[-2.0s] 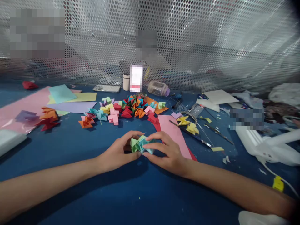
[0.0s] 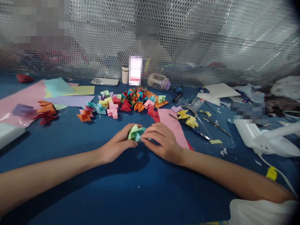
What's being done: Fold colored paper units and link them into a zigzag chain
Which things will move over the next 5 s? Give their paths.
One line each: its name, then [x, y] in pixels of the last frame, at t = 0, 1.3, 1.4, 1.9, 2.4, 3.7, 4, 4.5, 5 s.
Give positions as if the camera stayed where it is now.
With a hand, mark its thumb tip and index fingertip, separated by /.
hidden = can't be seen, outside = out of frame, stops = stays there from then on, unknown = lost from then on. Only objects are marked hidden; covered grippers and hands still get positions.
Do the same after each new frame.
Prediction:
green and blue linked origami units: [137, 133] [140, 136] [141, 136] [142, 137] [138, 134] [144, 136] [147, 137] [146, 145] [145, 147]
left hand: [138, 144]/[142, 129] [142, 146]/[142, 132] [142, 147]/[142, 132] [143, 149]/[144, 131] [142, 148]/[141, 130] [142, 147]/[141, 127] [142, 150]/[144, 127] [140, 154]/[142, 137] [141, 142]/[143, 137]
right hand: [145, 141]/[142, 139] [144, 142]/[145, 142] [144, 143]/[146, 142] [147, 143]/[147, 145] [146, 143]/[142, 143] [154, 135]/[151, 133] [156, 133]/[152, 129] [154, 140]/[150, 137] [149, 144]/[149, 139]

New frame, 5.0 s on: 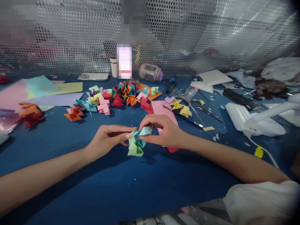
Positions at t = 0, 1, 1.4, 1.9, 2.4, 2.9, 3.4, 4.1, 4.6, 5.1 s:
green and blue linked origami units: [138, 141] [134, 123] [135, 124] [137, 129] [131, 136] [132, 139] [128, 135] [137, 123] [136, 128] [138, 118]
left hand: [134, 136]/[135, 131] [126, 123]/[127, 116] [129, 128]/[128, 120] [133, 133]/[135, 133] [133, 131]/[130, 130] [134, 135]/[130, 130] [133, 135]/[127, 130] [129, 129]/[129, 121] [129, 131]/[132, 128] [132, 134]/[126, 114]
right hand: [141, 137]/[141, 132] [145, 125]/[141, 116] [142, 125]/[139, 122] [145, 128]/[142, 125] [141, 146]/[137, 140] [140, 146]/[138, 144] [134, 145]/[133, 137] [142, 126]/[141, 122] [143, 129]/[141, 128] [142, 120]/[142, 120]

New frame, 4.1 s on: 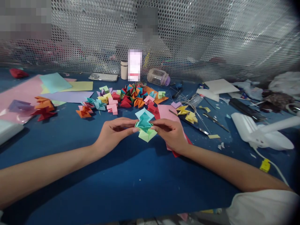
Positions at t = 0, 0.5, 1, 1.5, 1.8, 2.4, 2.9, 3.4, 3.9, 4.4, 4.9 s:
green and blue linked origami units: [146, 125] [145, 129] [146, 121] [138, 124] [140, 128] [141, 128] [145, 129] [147, 124] [148, 128] [146, 131] [145, 142]
left hand: [138, 130]/[138, 123] [138, 132]/[141, 129] [141, 135]/[135, 115] [140, 130]/[137, 128] [142, 136]/[139, 133] [141, 134]/[139, 123] [140, 134]/[143, 120] [140, 131]/[140, 119] [141, 135]/[143, 122] [141, 137]/[140, 127] [143, 149]/[136, 139]
right hand: [150, 128]/[149, 124] [152, 131]/[149, 130] [150, 122]/[150, 122] [144, 132]/[147, 124] [145, 132]/[145, 127] [146, 136]/[144, 129] [149, 127]/[145, 124] [150, 123]/[150, 120] [149, 129]/[146, 123] [148, 130]/[148, 124] [143, 139]/[145, 135]

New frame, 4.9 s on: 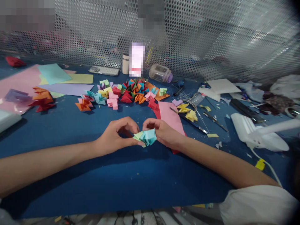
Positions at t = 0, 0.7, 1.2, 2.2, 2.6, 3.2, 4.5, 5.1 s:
green and blue linked origami units: [145, 137] [147, 133] [144, 125] [146, 119] [146, 120] [145, 120] [143, 127] [143, 120]
left hand: [143, 144]/[136, 134] [140, 144]/[142, 135] [141, 130]/[134, 127] [139, 125]/[138, 123] [141, 129]/[138, 127] [140, 129]/[138, 123] [135, 128]/[126, 128] [141, 130]/[135, 113]
right hand: [143, 135]/[145, 131] [152, 132]/[151, 125] [148, 124]/[145, 116] [152, 125]/[150, 120] [151, 123]/[151, 116] [150, 127]/[152, 121] [149, 129]/[147, 127] [149, 121]/[150, 117]

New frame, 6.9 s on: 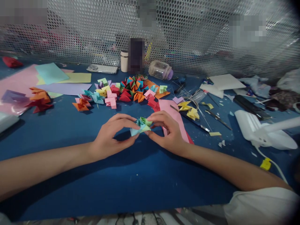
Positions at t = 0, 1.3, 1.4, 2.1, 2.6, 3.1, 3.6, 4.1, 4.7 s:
green and blue linked origami units: [142, 126] [143, 125] [142, 126] [141, 122] [139, 122] [136, 130] [137, 136] [140, 126] [139, 133]
left hand: [135, 134]/[139, 129] [136, 134]/[138, 127] [135, 134]/[140, 127] [137, 129]/[134, 123] [137, 128]/[138, 116] [136, 134]/[147, 115] [138, 141]/[148, 113] [140, 127]/[139, 120] [139, 137]/[137, 132]
right hand: [148, 132]/[147, 122] [147, 133]/[154, 112] [148, 128]/[151, 113] [151, 122]/[151, 115] [145, 129]/[147, 119] [141, 133]/[145, 126] [141, 138]/[137, 128] [145, 131]/[144, 117] [142, 138]/[141, 131]

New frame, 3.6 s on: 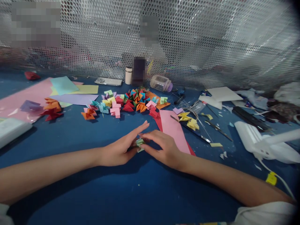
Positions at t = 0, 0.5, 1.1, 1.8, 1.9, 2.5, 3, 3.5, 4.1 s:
green and blue linked origami units: [140, 144] [143, 135] [142, 142] stops
pink folded paper unit: [115, 111] [115, 111] [115, 111] [115, 111] [116, 111] [131, 122] [144, 131] [145, 125] [156, 122]
left hand: [140, 150]/[150, 123] [142, 135]/[141, 129] [141, 145]/[139, 141] [114, 115]/[115, 106] [113, 115]/[115, 108] [126, 122]/[130, 118] [147, 138]/[139, 129] [142, 125]/[140, 129] [145, 145]/[145, 128]
right hand: [143, 147]/[140, 137] [146, 140]/[146, 126] [144, 147]/[143, 139] [142, 149]/[146, 131] [148, 143]/[147, 130] [148, 144]/[147, 127] [149, 138]/[148, 129] [154, 132]/[154, 112] [154, 129]/[154, 118]

